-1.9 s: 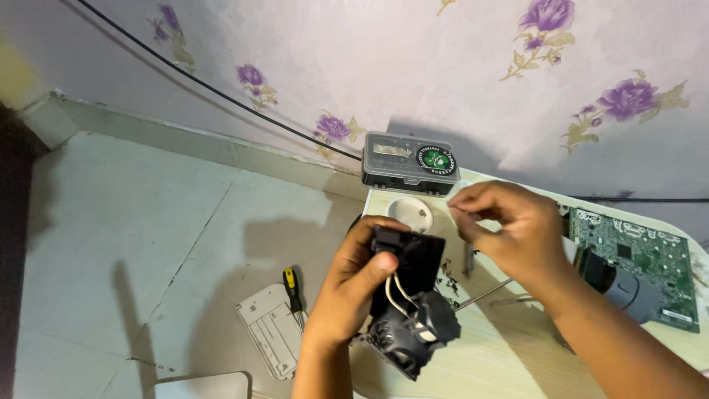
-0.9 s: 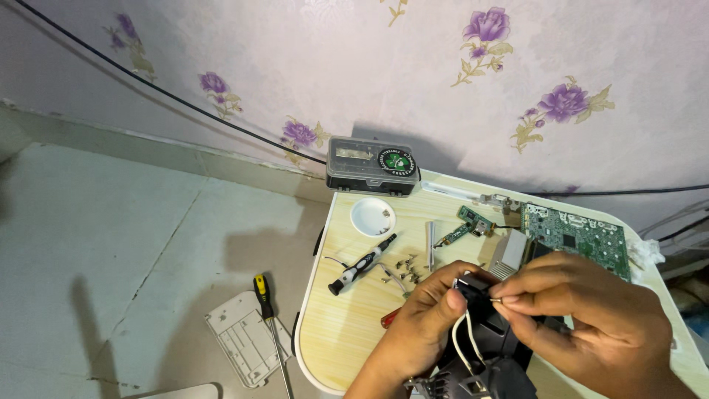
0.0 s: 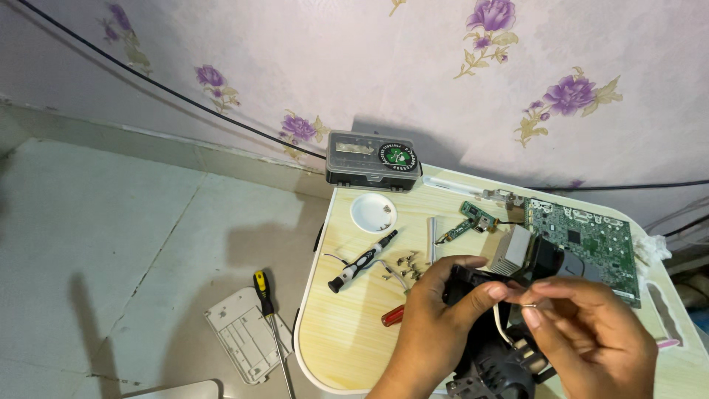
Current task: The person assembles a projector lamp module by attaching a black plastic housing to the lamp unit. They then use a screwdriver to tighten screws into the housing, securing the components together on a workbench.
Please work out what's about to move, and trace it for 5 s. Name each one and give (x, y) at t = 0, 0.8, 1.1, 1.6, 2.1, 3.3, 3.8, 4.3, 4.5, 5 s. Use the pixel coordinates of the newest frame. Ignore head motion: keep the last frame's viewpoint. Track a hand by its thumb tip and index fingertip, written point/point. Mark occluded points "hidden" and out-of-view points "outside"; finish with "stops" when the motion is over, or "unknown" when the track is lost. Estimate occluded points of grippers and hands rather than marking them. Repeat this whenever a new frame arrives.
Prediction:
black projector lamp module: (493, 344) (483, 345) (496, 346) (500, 345) (503, 345) (502, 343) (324, 255) (301, 252) (306, 252) (310, 252)
red-handled screwdriver: (395, 316) (395, 316) (395, 316) (395, 316) (395, 316) (395, 316) (395, 316) (395, 316) (408, 307) (443, 325)
small metal screw: (530, 306) (563, 334) (580, 348) (563, 336) (562, 325) (515, 319) (458, 271) hidden hidden hidden
left hand: (499, 286)/(485, 265) (483, 290)/(489, 271) (470, 289)/(491, 276) (479, 301)/(487, 279) (479, 303)/(481, 276) (517, 339)/(497, 278) (265, 228)/(278, 208) (235, 226)/(263, 205) (240, 224)/(269, 205) (243, 225)/(271, 204)
right hand: (528, 313)/(537, 294) (511, 320)/(507, 308) (577, 352)/(582, 347) (561, 342)/(571, 331) (550, 328)/(576, 317) (524, 323)/(534, 302) (460, 275)/(454, 266) (430, 281)/(419, 266) (418, 321)/(406, 297) (449, 333)/(433, 324)

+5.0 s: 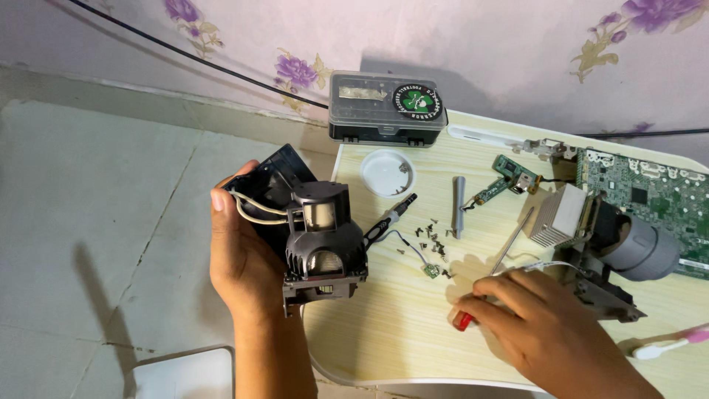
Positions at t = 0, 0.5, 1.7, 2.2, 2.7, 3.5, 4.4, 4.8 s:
black projector lamp module: (308, 227) (315, 230) (334, 252) (343, 266) (353, 272) (428, 268) (544, 358) (510, 344)
small metal screw: hidden hidden hidden hidden (442, 233) (519, 252) (520, 311) (558, 290)
left hand: (218, 199)/(255, 168) (228, 199)/(265, 169) (276, 190)/(328, 180) (299, 199)/(342, 188) (313, 200)/(353, 187) (410, 228)/(412, 213) (541, 326)/(525, 258) (462, 302)/(468, 247)
right hand: (479, 314)/(460, 304) (428, 280)/(426, 269) (458, 224)/(441, 220) (440, 237)/(432, 232) (457, 235)/(445, 227) (530, 259)/(524, 257) (526, 316)/(526, 312) (566, 314)/(578, 294)

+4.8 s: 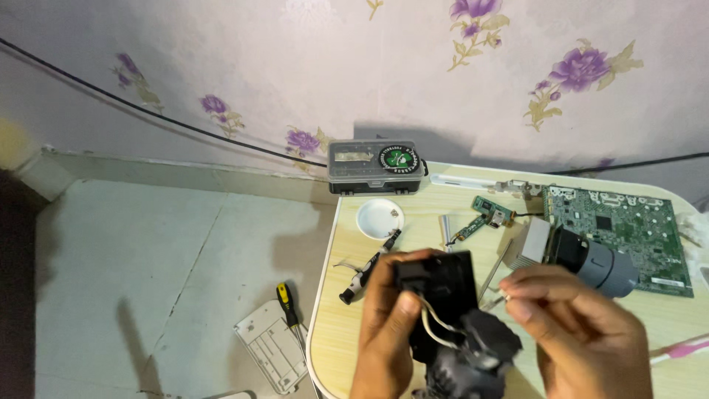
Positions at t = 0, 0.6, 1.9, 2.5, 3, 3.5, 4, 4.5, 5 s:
black projector lamp module: (454, 327) (334, 305) (333, 310) (331, 311) (331, 308) (336, 310) stops
black and white precision screwdriver: (369, 267) (369, 267) (369, 267) (369, 267) (367, 266) (366, 250) (360, 250) stops
left hand: (414, 296)/(425, 261) (269, 266)/(304, 239) (273, 269)/(306, 242) (272, 264)/(320, 241) (271, 264)/(317, 243) (276, 261)/(321, 243) (279, 261)/(325, 241) (278, 262)/(324, 243) (281, 259)/(319, 242)
right hand: (514, 312)/(519, 295) (447, 282)/(439, 277) (435, 270)/(429, 265) (416, 284)/(415, 285) (409, 247)/(394, 234) (400, 213)/(370, 215) (396, 225)/(379, 239) (408, 210)/(402, 215) (408, 219)/(403, 227)

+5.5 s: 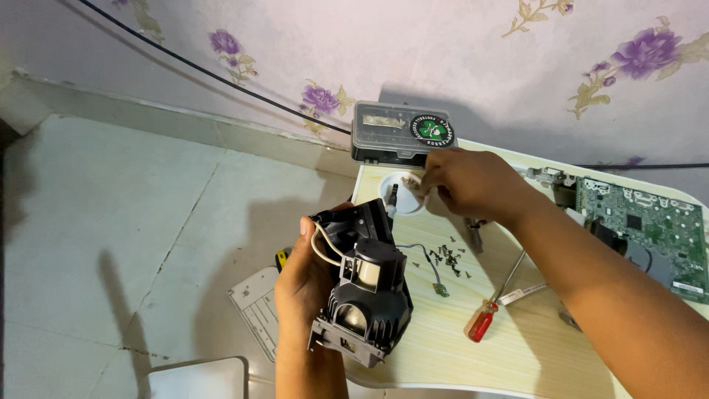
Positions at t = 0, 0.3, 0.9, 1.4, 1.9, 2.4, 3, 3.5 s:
black projector lamp module: (361, 283) (359, 283) (359, 283) (360, 282) (467, 323) (552, 374) (571, 387) (570, 383)
small metal screw: hidden hidden hidden (419, 183) (522, 274) (549, 319) (553, 326) (546, 308)
left hand: (305, 222)/(350, 207) (304, 222)/(350, 206) (301, 222)/(349, 207) (304, 220)/(349, 205) (433, 268)/(457, 241) (555, 338)/(555, 282) (602, 377)/(577, 292) (582, 347)/(567, 284)
right hand: (438, 193)/(427, 197) (436, 188)/(420, 192) (425, 190)/(420, 189) (430, 191)/(428, 187) (532, 282)/(535, 283) (557, 328)/(552, 324) (564, 334)/(561, 330) (560, 314)/(552, 311)

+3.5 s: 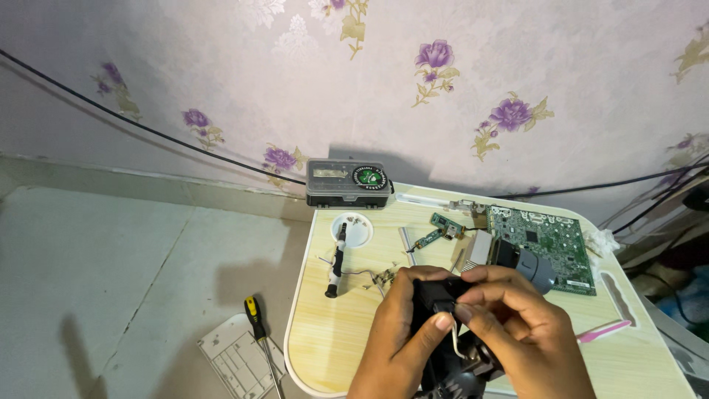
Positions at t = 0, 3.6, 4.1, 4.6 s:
black projector lamp module: (449, 344) (389, 335) (441, 340) (456, 359)
long screwdriver with black and yellow handle: (261, 339) hidden (663, 373) (672, 343)
left hand: (448, 314)/(447, 278) (356, 274)/(371, 279) (414, 282)/(419, 286) (434, 293)/(436, 300)

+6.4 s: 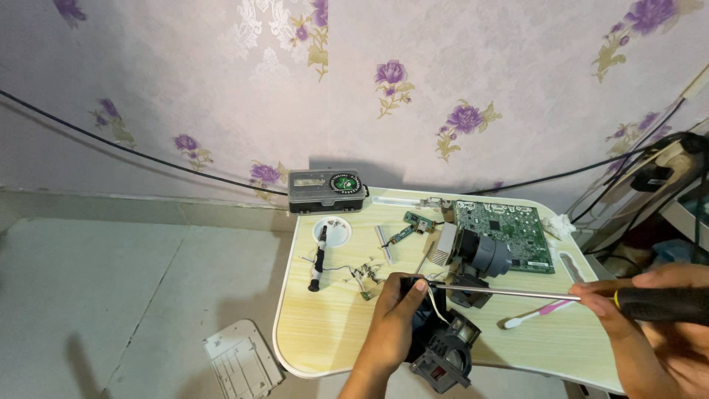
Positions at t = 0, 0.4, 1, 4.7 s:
black projector lamp module: (439, 336) (439, 331) (438, 331) (406, 292)
left hand: (421, 280)/(421, 288) (418, 281)/(421, 277) (417, 283)/(420, 276) (359, 276)/(371, 263)
right hand: (589, 291)/(638, 279) (633, 312)/(656, 280) (611, 293)/(655, 278) unknown

